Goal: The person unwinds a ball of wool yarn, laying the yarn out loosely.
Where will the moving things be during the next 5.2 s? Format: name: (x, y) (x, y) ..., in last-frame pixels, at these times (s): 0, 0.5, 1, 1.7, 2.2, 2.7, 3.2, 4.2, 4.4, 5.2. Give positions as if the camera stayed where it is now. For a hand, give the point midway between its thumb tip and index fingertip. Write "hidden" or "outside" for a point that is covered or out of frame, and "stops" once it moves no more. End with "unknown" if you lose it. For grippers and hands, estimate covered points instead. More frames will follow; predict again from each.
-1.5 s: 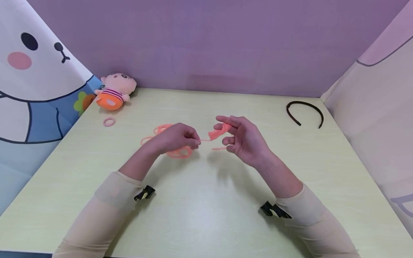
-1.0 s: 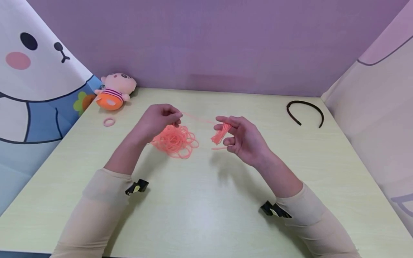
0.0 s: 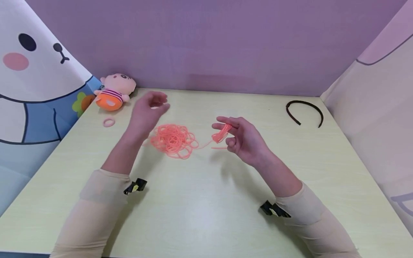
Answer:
left hand: (167, 102) (208, 139) (205, 144) (179, 115) (155, 97) (167, 104) (206, 145) (179, 120) (174, 114) (164, 106)

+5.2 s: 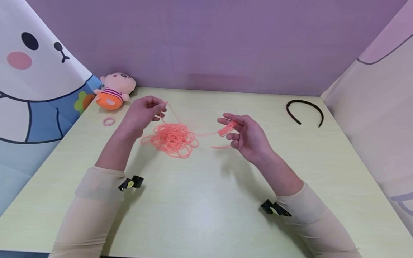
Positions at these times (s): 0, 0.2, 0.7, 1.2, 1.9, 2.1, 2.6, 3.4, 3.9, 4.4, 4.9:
left hand: (164, 105) (163, 107) (199, 129) (206, 143) (184, 113) (178, 109) (164, 109) (204, 136) (194, 131) (181, 115) (170, 115)
right hand: (227, 116) (228, 116) (225, 115) (220, 118) (222, 117) (224, 117) (224, 117) (217, 120) (218, 119) (219, 116) (226, 114)

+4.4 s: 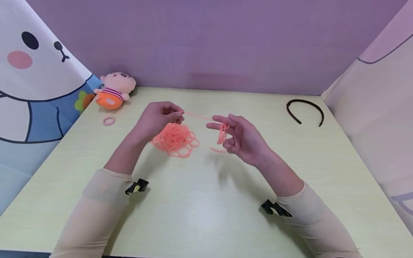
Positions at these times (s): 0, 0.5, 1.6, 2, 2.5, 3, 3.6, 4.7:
left hand: (180, 115) (170, 114) (203, 143) (193, 140) (176, 119) (163, 107) (206, 138) (185, 131)

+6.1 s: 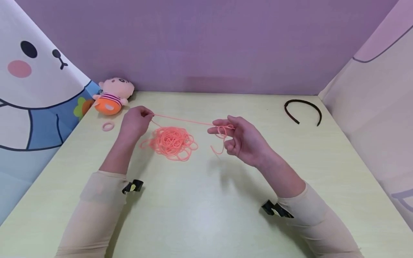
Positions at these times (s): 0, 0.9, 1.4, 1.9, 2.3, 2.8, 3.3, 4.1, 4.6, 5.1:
left hand: (150, 116) (201, 133) (180, 121) (164, 116) (185, 121) (202, 138) (183, 126) (164, 119) (157, 120) (157, 124)
right hand: (219, 120) (219, 122) (217, 122) (219, 122) (218, 122) (217, 123) (217, 123) (218, 125) (221, 122) (231, 115)

